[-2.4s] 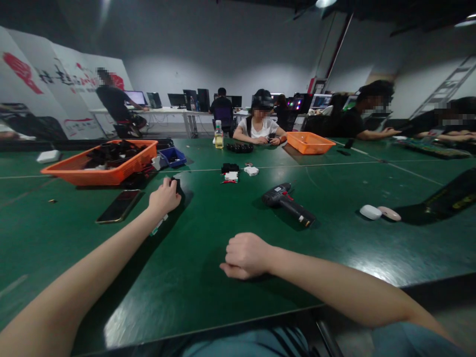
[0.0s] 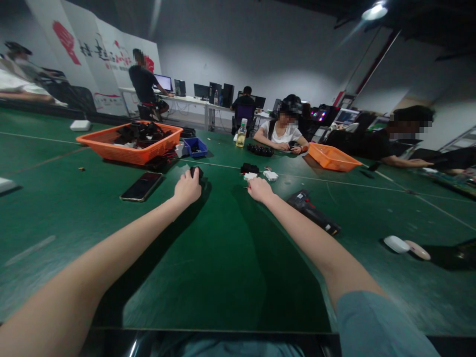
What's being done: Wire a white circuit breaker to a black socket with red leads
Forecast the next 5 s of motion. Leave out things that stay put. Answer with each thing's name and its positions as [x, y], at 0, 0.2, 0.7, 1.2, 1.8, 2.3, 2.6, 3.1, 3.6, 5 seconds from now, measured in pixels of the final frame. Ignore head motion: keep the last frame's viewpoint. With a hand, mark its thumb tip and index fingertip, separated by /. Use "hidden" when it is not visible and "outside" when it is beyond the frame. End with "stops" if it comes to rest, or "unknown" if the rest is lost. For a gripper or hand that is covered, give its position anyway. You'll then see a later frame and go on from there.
white circuit breaker: [250, 177] [250, 177] [250, 177] [249, 178] [253, 197] [250, 209] [247, 212] [246, 212] [246, 212] [250, 213]
short red wire: [248, 197] [248, 199] [241, 219] [248, 223] stops
right hand: [249, 187]/[250, 185] [249, 200]/[249, 199] [242, 220]/[245, 218] [249, 186]/[251, 178] [253, 207]/[251, 201] [257, 216]/[250, 210] [254, 221]/[249, 210] [256, 218]/[248, 209] [255, 218]/[248, 210] [250, 183]/[250, 181]

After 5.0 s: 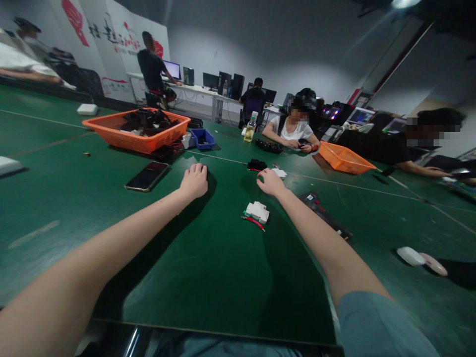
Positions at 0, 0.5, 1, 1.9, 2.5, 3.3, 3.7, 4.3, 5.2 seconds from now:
short red wire: [254, 170] [254, 171] [258, 190] [266, 208] stops
black relay socket: [257, 165] [257, 165] [257, 165] [255, 165] [262, 184] [272, 196] stops
left hand: [206, 178]/[207, 168] [206, 178]/[205, 168] [206, 179]/[202, 169] [208, 178]/[197, 168] [208, 178]/[198, 169] [211, 178]/[197, 171] [210, 179]/[198, 171] [210, 180]/[209, 167] [215, 177]/[211, 172]
right hand: [258, 180]/[258, 177] [255, 174]/[258, 171] [263, 193]/[263, 193] [257, 171]/[259, 162] [266, 193]/[265, 184] [280, 208]/[277, 198] stops

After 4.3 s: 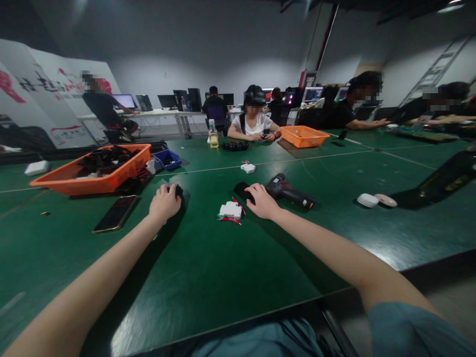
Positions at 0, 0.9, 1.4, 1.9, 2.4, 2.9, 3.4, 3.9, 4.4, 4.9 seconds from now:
black relay socket: [177, 192] [178, 194] [180, 194] [180, 195] [181, 197] [180, 200] [179, 201] [163, 204] stops
white circuit breaker: hidden hidden hidden hidden hidden hidden [142, 224] [142, 224] [153, 222] [164, 221]
left hand: [179, 196]/[176, 185] [182, 192]/[179, 189] [185, 196]/[180, 190] [184, 199]/[180, 188] [187, 197]/[181, 189] [183, 199]/[181, 190] [186, 196]/[177, 196] [185, 198]/[181, 202] [187, 196]/[179, 202] [174, 216]/[169, 216]

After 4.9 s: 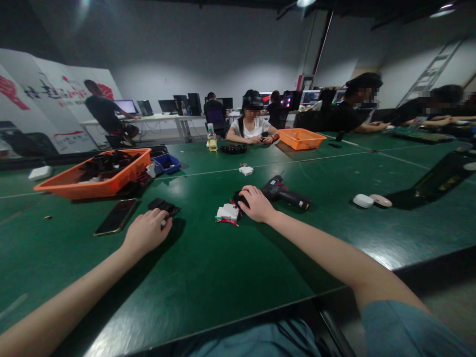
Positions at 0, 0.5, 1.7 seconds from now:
white circuit breaker: [163, 224] [157, 230] [153, 230]
left hand: [172, 219]/[167, 218] [165, 228]/[167, 222] [155, 235]/[159, 220]

